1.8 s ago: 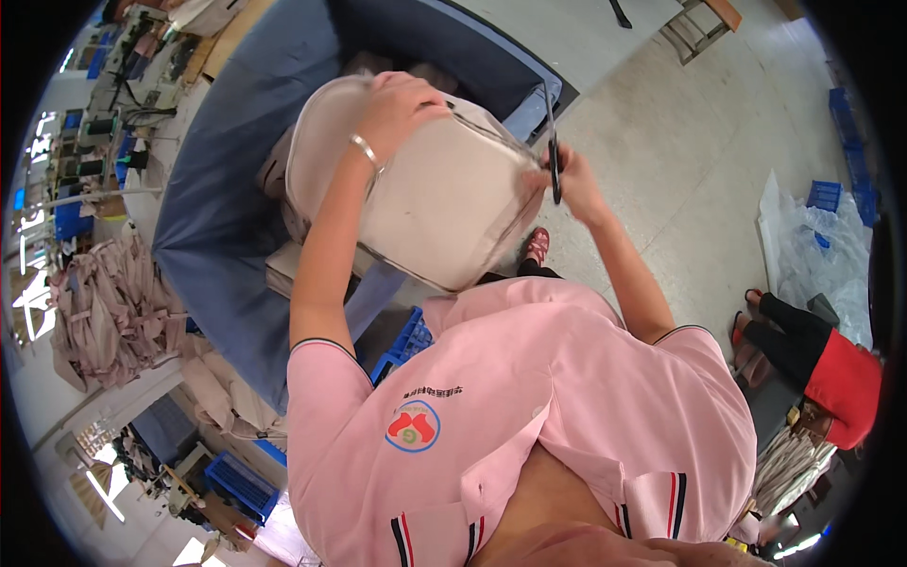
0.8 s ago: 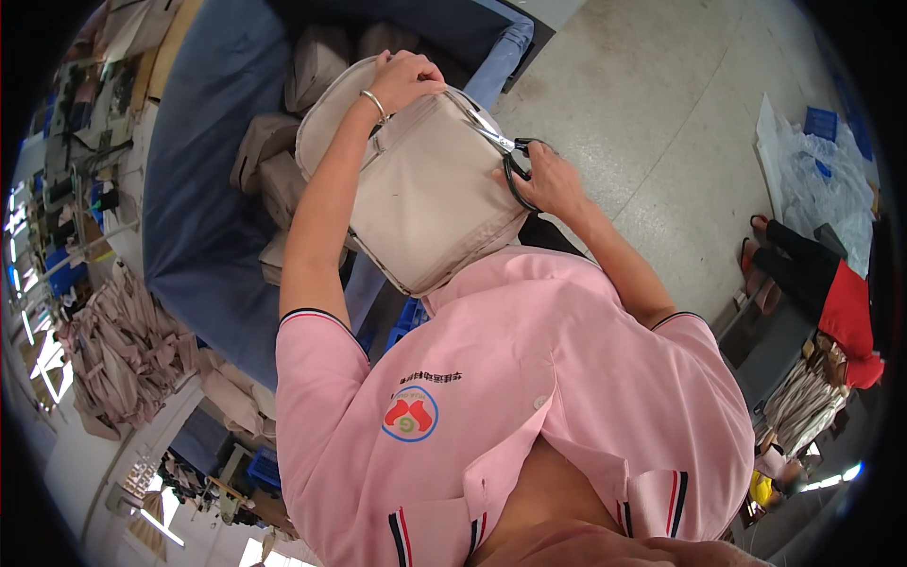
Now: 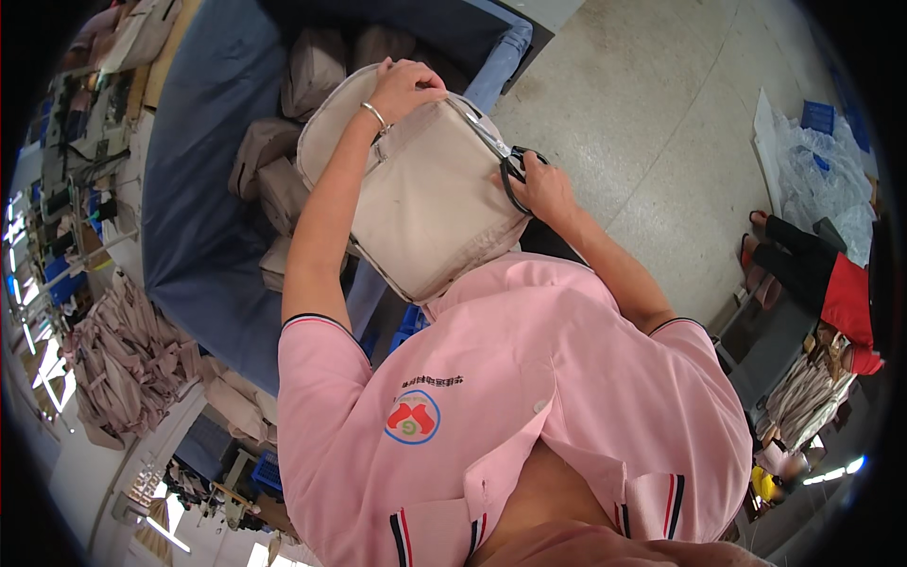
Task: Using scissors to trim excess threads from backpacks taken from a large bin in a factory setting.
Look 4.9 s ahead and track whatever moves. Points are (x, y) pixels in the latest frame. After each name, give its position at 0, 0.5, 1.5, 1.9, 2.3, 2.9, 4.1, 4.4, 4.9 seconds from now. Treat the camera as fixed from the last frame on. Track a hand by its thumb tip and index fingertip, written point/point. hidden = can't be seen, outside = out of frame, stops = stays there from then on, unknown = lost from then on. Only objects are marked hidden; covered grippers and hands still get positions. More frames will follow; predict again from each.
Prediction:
black-handled scissors: (507, 160) (500, 158) (557, 115) (570, 128) (531, 131) (512, 128) (484, 128) (508, 96) (467, 169)
beige backpack with black zipper: (415, 184) (412, 183) (335, 157) (422, 148) (424, 151) (419, 150) (408, 186) (387, 212) (378, 257)
left hand: (440, 95)/(433, 95) (323, 102)/(328, 103) (234, 273)/(217, 243) (504, 242)/(501, 229) (507, 241)/(506, 232) (506, 242)/(506, 231) (372, 261)/(369, 262) (354, 285)/(348, 285) (324, 192)/(320, 188)
right hand: (494, 178)/(528, 169) (489, 178)/(523, 168) (554, 112)/(533, 128) (554, 135)/(563, 144) (519, 153)/(551, 135) (500, 144)/(537, 140) (487, 147)/(497, 140) (500, 124)/(510, 115) (465, 186)/(477, 168)

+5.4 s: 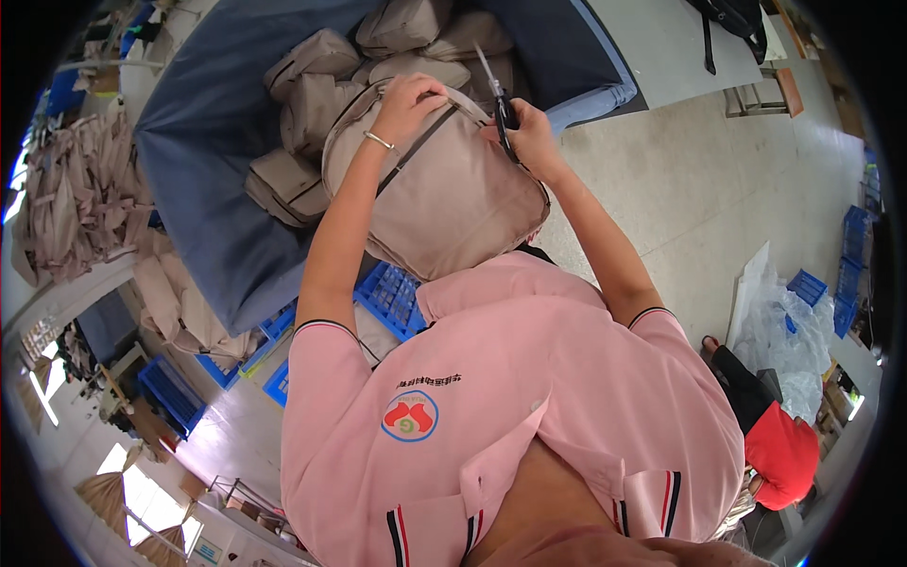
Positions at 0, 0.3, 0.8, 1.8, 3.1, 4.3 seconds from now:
black-handled scissors: (502, 105) (534, 161) (521, 162) (517, 159) (499, 135) (514, 113)
beige backpack with black zipper: (439, 181) (428, 186) (428, 186) (425, 183) (426, 181) (360, 432)
left hand: (438, 100)/(436, 97) (435, 101)/(433, 98) (436, 101)/(436, 97) (436, 103)/(438, 98) (407, 230)/(385, 248) (376, 465)/(385, 473)
right hand: (484, 128)/(498, 122) (526, 176)/(551, 160) (515, 184)/(543, 164) (510, 179)/(537, 167) (492, 155)/(524, 139) (518, 129)/(524, 124)

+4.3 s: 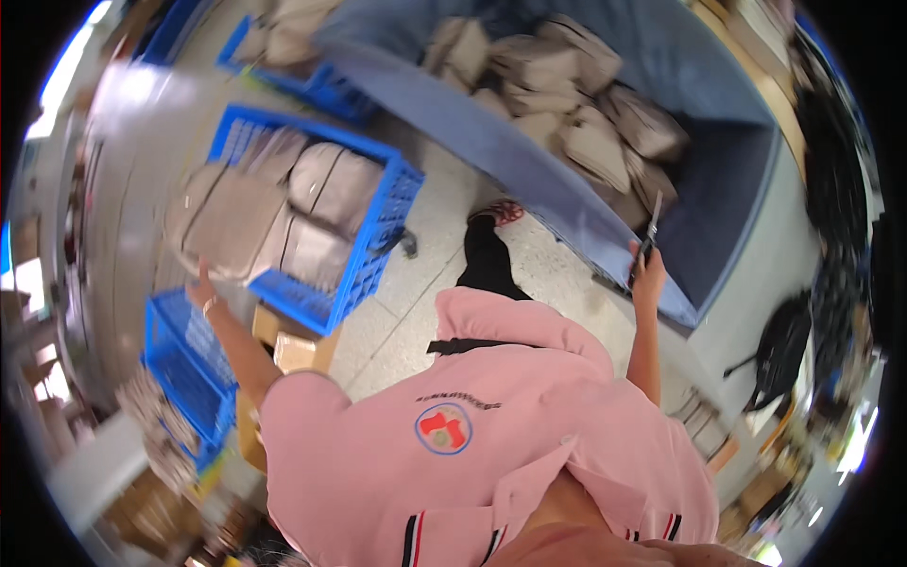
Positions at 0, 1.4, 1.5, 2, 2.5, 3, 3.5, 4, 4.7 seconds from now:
black-handled scissors: (648, 242) (663, 248) (665, 252) (663, 303) (641, 286) (658, 277) (656, 274) (624, 314) (622, 299)
beige backpack with black label: (595, 147) (610, 145) (619, 145) (601, 217) (584, 214) (590, 215) (584, 220) (581, 218) hidden
left hand: (200, 261)/(192, 276) (617, 118)/(610, 117) (620, 116)/(614, 115) (546, 196)/(548, 189) (525, 226)/(519, 222) (539, 229)/(517, 223) (532, 228)/(522, 223) (538, 220)/(533, 211) unknown
right hand: (638, 250)/(640, 254) (653, 240)/(662, 254) (655, 242)/(663, 254) (654, 291)/(649, 305) (632, 290)/(636, 296) (644, 277)/(646, 282) (639, 278)/(640, 284) (619, 304)/(613, 318) (615, 291)/(612, 318)

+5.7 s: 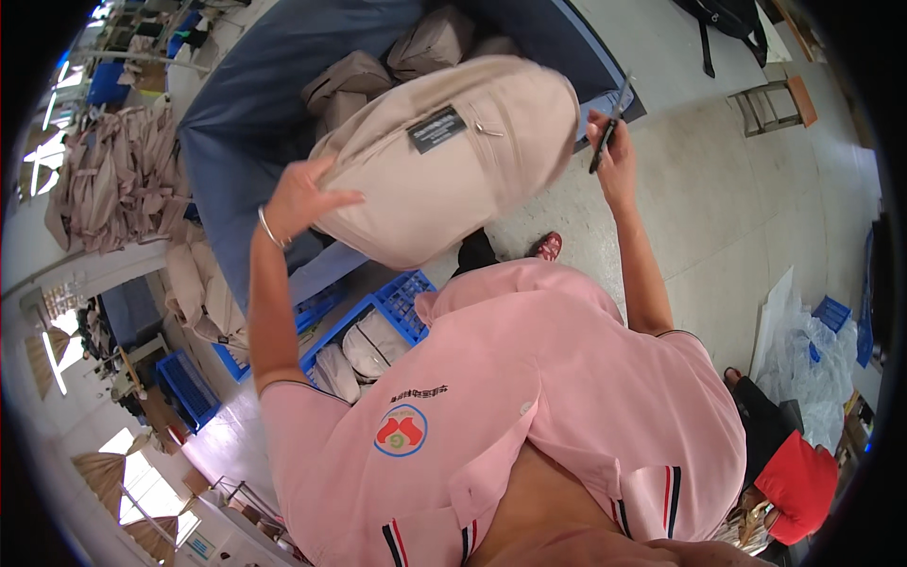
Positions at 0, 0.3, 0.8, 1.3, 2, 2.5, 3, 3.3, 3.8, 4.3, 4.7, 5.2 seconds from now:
black-handled scissors: (611, 125) (522, 175) (510, 173) (492, 169) (491, 174) (490, 173) (490, 173) (493, 174) (545, 171) (621, 189) (581, 171) (587, 164)
beige backpack with black label: (444, 159) (418, 186) (424, 188) (423, 187) (424, 191) (422, 189) (420, 189) (412, 187) (398, 171) (490, 160) (492, 162) (483, 162)
left hand: (363, 196)/(354, 169) (396, 127)/(391, 110) (412, 110)/(412, 106) (409, 112)/(408, 110) (410, 116)/(410, 115) (410, 117)/(412, 115) (410, 118)/(412, 117) (369, 118)/(375, 121) (347, 132)/(357, 123) (520, 224)/(527, 210) (533, 245)/(540, 234) (450, 214)/(416, 201)
right hand: (588, 126)/(588, 125) (520, 184)/(530, 182) (501, 185)/(526, 171) (482, 185)/(509, 176) (484, 188)/(509, 182) (479, 188)/(509, 182) (478, 188)/(510, 184) (477, 183)/(506, 184) (535, 170)/(532, 189) (615, 177)/(603, 197) (569, 177)/(584, 183) (570, 167)/(580, 166)

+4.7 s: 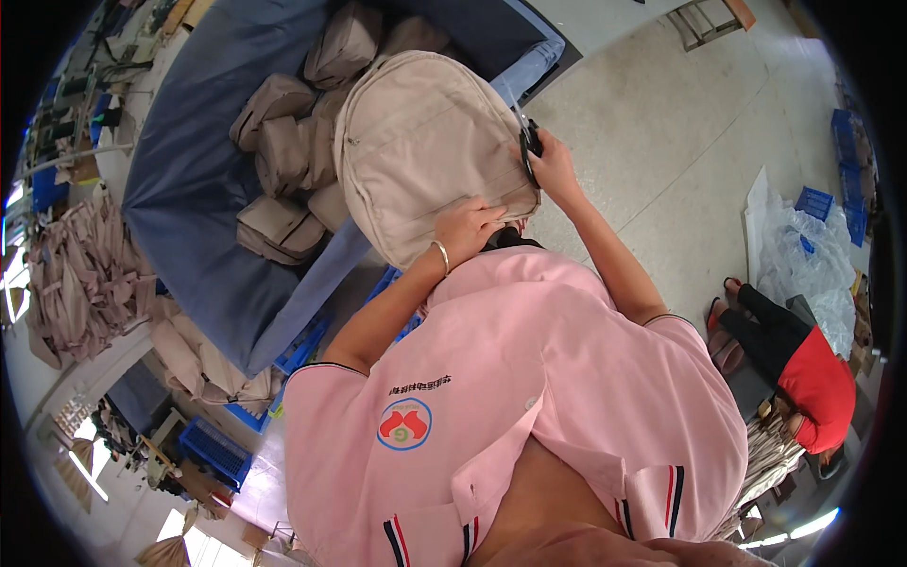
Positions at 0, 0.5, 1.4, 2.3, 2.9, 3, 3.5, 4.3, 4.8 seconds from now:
black-handled scissors: (527, 136) (531, 127) (377, 170) (488, 69) (484, 72) (477, 70) (514, 84) (548, 148) (550, 181)
beige backpack with black label: (432, 153) (423, 158) (349, 404) hidden hidden hidden hidden hidden hidden
beige backpack with black label: hidden hidden (321, 234) (344, 145) (325, 127) (302, 117) (360, 123) (461, 134) (469, 129)
left hand: (499, 225)/(502, 212) (405, 221)/(366, 219) (415, 429)/(407, 432) (385, 179)/(368, 177) (337, 168)/(337, 167) (314, 157)/(311, 159) (393, 153)/(377, 154) (523, 101)/(533, 97) (512, 104)/(510, 103)
right hand: (516, 146)/(533, 147) (514, 135)/(524, 130) (385, 194)/(387, 184) (489, 81)/(491, 70) (485, 84)/(488, 74) (482, 81)/(484, 72) (483, 98)/(497, 101) (532, 161)/(541, 154) (537, 183)/(550, 187)

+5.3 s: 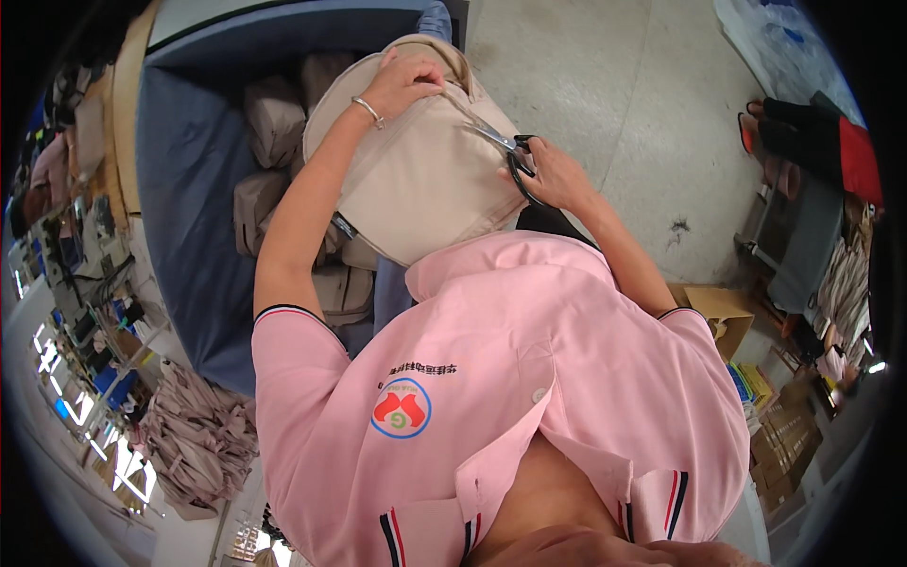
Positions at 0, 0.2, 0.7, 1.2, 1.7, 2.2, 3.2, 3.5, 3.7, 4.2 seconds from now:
black-handled scissors: (512, 147) (508, 149) (508, 150) (499, 145) (495, 141) (496, 141) (502, 125) (505, 129) (524, 94) (465, 159)
beige backpack with black label: (418, 153) (415, 152) (413, 154) (412, 153) (412, 154) (411, 156) (408, 176) (386, 202) (403, 445) (347, 320)
left hand: (435, 90)/(434, 90) (432, 91)/(431, 91) (434, 93)/(433, 93) (433, 94)/(434, 94) (436, 94)/(436, 95) (437, 93)/(436, 96) (398, 254)/(396, 249) (368, 283)/(360, 278) (337, 364)/(326, 362) (311, 223)/(312, 219)
right hand: (503, 172)/(532, 157) (498, 172)/(531, 161) (497, 171)/(529, 162) (491, 168)/(525, 162) (485, 162)/(518, 153) (485, 165)/(519, 154) (489, 140)/(508, 143) (488, 134)/(502, 147) (504, 98)/(510, 107) (456, 175)/(469, 158)

